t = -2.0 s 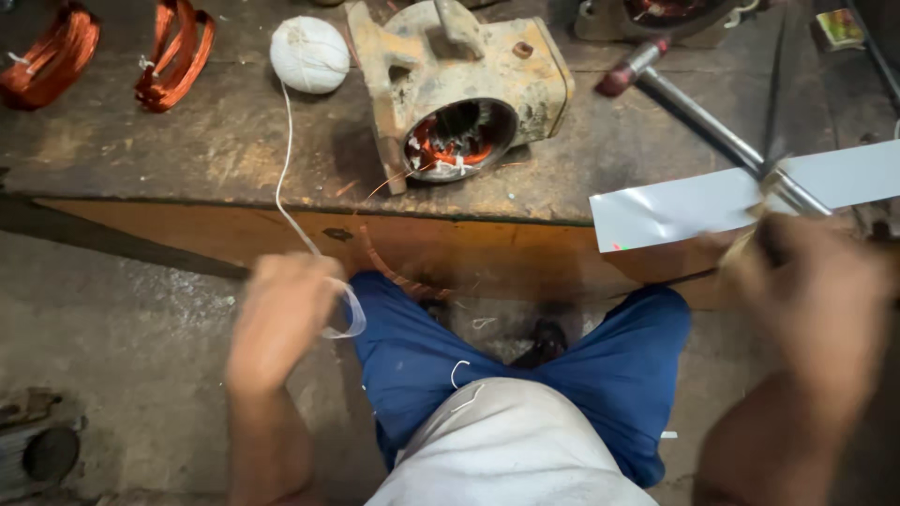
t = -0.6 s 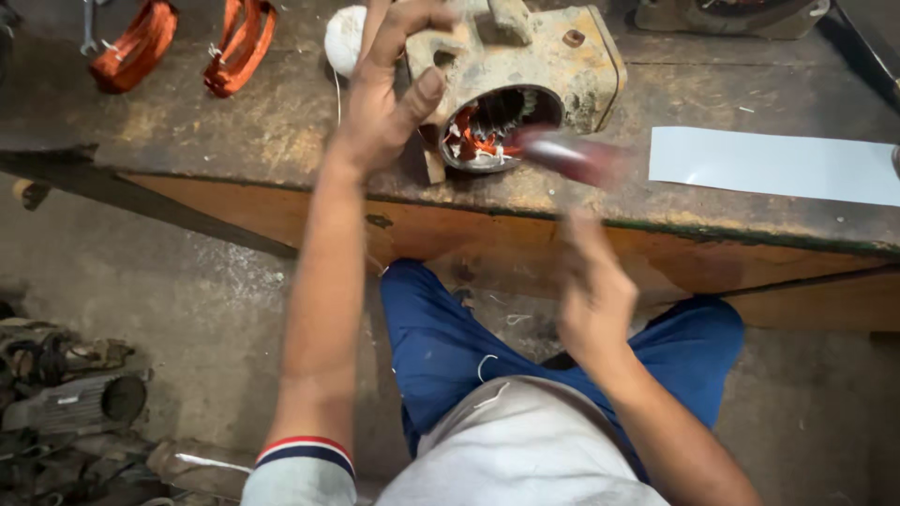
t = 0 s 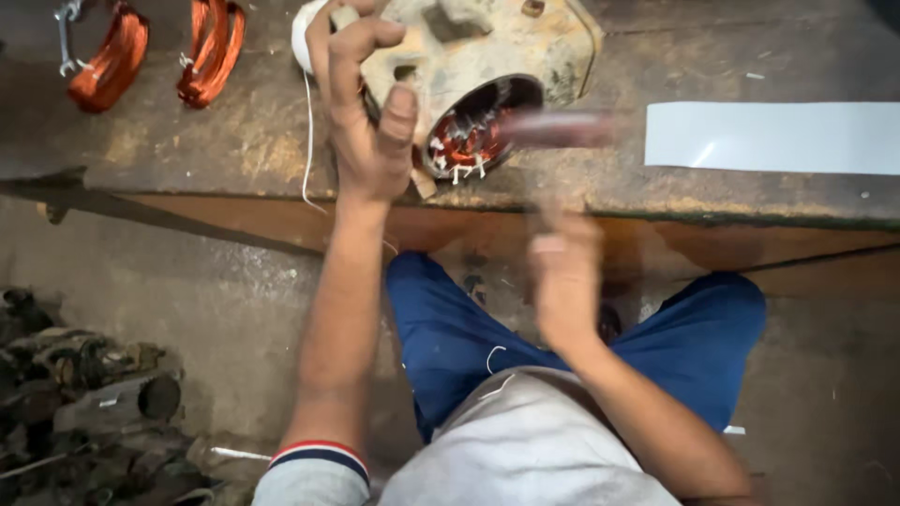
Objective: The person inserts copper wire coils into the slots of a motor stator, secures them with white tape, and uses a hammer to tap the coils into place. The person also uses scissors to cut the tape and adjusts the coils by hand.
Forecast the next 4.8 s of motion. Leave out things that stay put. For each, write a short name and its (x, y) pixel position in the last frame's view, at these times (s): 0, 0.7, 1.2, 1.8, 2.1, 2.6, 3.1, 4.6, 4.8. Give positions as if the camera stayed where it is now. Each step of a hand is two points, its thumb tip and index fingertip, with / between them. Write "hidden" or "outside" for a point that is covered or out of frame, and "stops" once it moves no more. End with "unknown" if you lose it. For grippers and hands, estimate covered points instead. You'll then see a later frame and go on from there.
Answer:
metal motor stator housing: (481, 70) (465, 81) (467, 74) (469, 75) (469, 79) (450, 76) hidden (476, 93) (471, 100)
red-tipped hammer with steel handle: (555, 169) (493, 181) (502, 188) (513, 191) (526, 179) (666, 197) (754, 253) (565, 191) (549, 196)
left hand: (406, 107)/(387, 45) (379, 106)/(369, 42) (392, 117)/(362, 33) (475, 168)/(341, 86) (471, 165)/(351, 87) (512, 157)/(379, 101) unknown
right hand: (555, 244)/(565, 197) (510, 240)/(518, 193) (523, 255)/(531, 205) (579, 256)/(528, 206) (594, 253)/(543, 207) (674, 271)/(682, 227) (733, 321)/(764, 281) (623, 225)/(566, 209) (600, 226)/(550, 207)

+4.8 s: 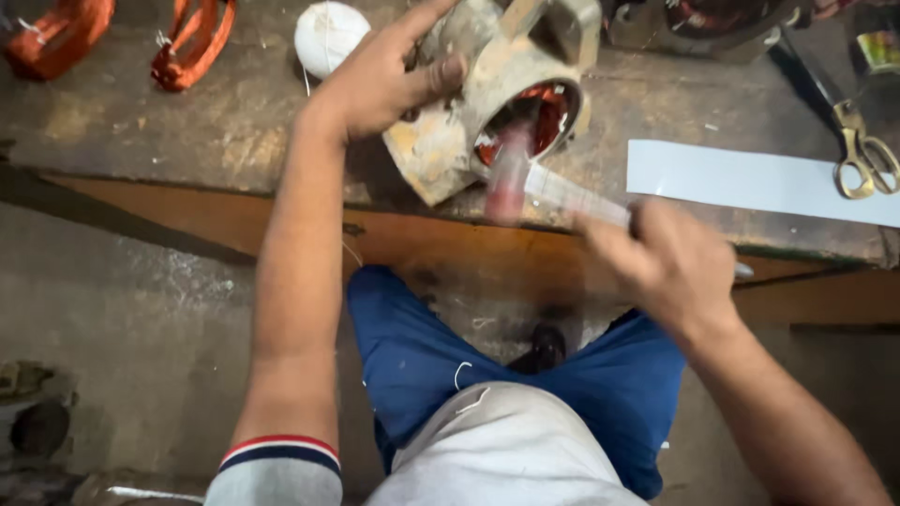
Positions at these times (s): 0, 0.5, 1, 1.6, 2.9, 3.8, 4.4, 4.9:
metal motor stator housing: (499, 91) (507, 90) (523, 92) (523, 88) (533, 98) (517, 80) (526, 85) (532, 92)
red-tipped hammer with steel handle: (562, 194) (588, 216) (688, 137) (715, 164) (715, 164) (715, 164) (715, 164) (704, 130)
left hand: (468, 59)/(463, 3) (480, 70)/outside (458, 80)/(417, 31) (522, 173)/(511, 165) (457, 100)/(448, 52) (416, 5)/(439, 27) (390, 19)/(422, 54) (342, 132)/(343, 57)
right hand: (599, 229)/(565, 205) (629, 240)/(593, 201) (703, 174)/(691, 141) (598, 166)/(565, 138) (622, 181)/(620, 170) (631, 164)/(635, 156) (464, 178)/(471, 161) (729, 159)/(725, 139)

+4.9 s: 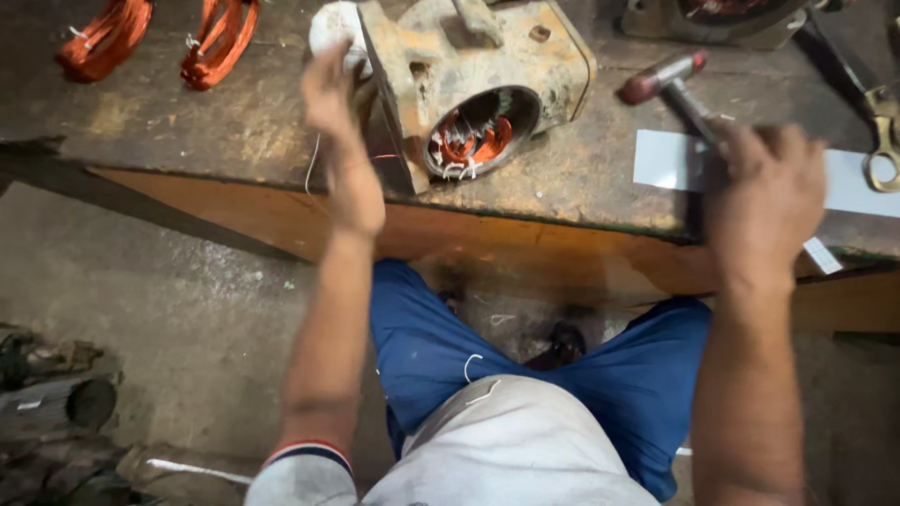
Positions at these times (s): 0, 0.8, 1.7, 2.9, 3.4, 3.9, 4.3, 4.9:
metal motor stator housing: (471, 82) (471, 82) (471, 82) (471, 82) (471, 82) (471, 82) (541, 93) (490, 81)
red-tipped hammer with steel handle: (703, 129) (730, 110) (744, 112) (795, 136) stops
copper wire coil: (211, 39) (211, 39) (243, 39) (797, 297) (684, 147) (676, 128) stops
copper wire coil: (231, 48) (231, 48) (265, 41) (729, 281) (652, 148) (644, 133) stops
left hand: (335, 133)/(341, 67) (474, 252)/(445, 220) (255, 74)/(230, 62) (631, 315)/(670, 297) (602, 336)/(600, 316) (518, 76)/(478, 37) (529, 125)/(537, 19) (493, 69)/(460, 48)
right hand: (732, 158)/(727, 138) (764, 184)/(757, 153) (788, 159)/(783, 137) (699, 365)/(709, 331) (701, 216)/(701, 169) (679, 187)/(683, 179) stops

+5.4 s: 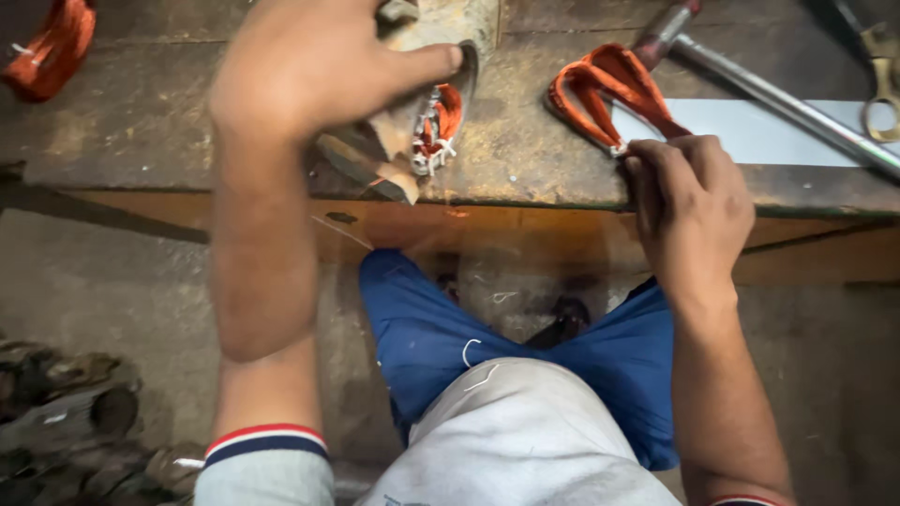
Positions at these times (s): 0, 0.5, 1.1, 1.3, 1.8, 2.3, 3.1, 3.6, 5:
copper wire coil: (630, 96) (633, 104) (643, 257) (605, 284) (564, 299) (578, 310) (579, 276) (580, 282) (601, 311)
copper wire coil: (591, 105) (611, 117) (650, 117) stops
left hand: (456, 57)/outside (440, 58)/(377, 14) (633, 307)/(596, 176) (565, 261)/(581, 167) (489, 268)/(519, 229) (553, 323)/(572, 295) (555, 273)/(563, 291) (555, 273)/(565, 295) (574, 299)/(564, 314)
right hand: (639, 160)/(641, 153) (685, 109)/(691, 109) (728, 290)/(706, 278) (678, 301)/(654, 292) (624, 317)/(617, 272) (618, 300)/(612, 282) (650, 280)/(644, 276) (626, 273)/(645, 246) (617, 315)/(603, 279)

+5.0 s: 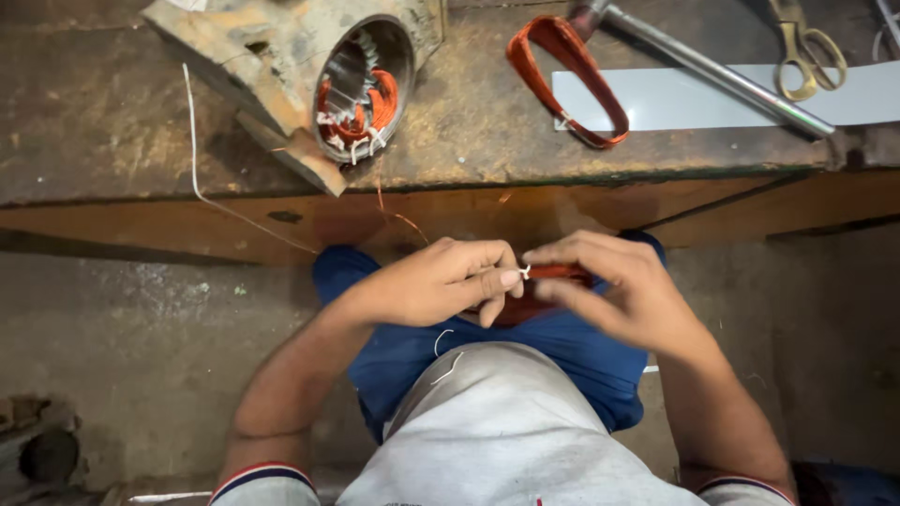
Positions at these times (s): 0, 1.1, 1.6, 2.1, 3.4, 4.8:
metal motor stator housing: (316, 67) (316, 67) (316, 67) (316, 67) (316, 67) (386, 18)
copper wire coil: (541, 288) (505, 293) (537, 328) (541, 326) (500, 250) (551, 216)
left hand: (514, 278)/(506, 293) (495, 267)/(494, 287) (531, 325)/(522, 351) (491, 370)/(506, 302) (462, 274)/(467, 278) (418, 10)/outside
right hand: (558, 290)/(542, 256) (556, 272)/(561, 268) (547, 340)/(561, 330) (616, 302)/(620, 303) (479, 268)/(514, 270) (529, 248)/(546, 250)

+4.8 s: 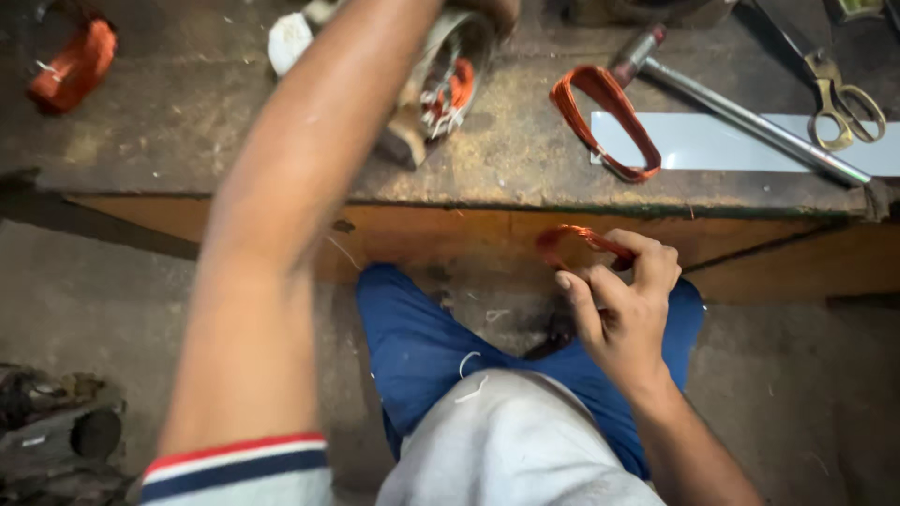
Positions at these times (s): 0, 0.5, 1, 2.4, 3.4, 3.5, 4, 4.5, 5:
metal motor stator housing: (439, 77) (380, 91) (389, 88) (409, 92) (416, 109) (415, 109) (421, 105) (405, 103) (408, 106)
copper wire coil: (584, 249) (592, 251) (553, 185) (465, 114) (469, 114) (477, 106) (476, 120) (473, 106) (483, 102)
left hand: (466, 71)/(430, 32) (396, 37)/outside (380, 97)/(307, 32) (346, 54)/(390, 69) (346, 46)/(395, 57) (341, 48)/(392, 55) (368, 48)/(392, 38) (358, 43)/(384, 33) (334, 30)/(386, 44)
right hand: (562, 279)/(578, 281) (568, 280)/(590, 280) (538, 212)/(567, 212) (491, 144)/(508, 136) (474, 136)/(477, 121) (469, 138)/(482, 120) (489, 143)/(484, 132) (475, 148)/(470, 120) (473, 135)/(488, 123)

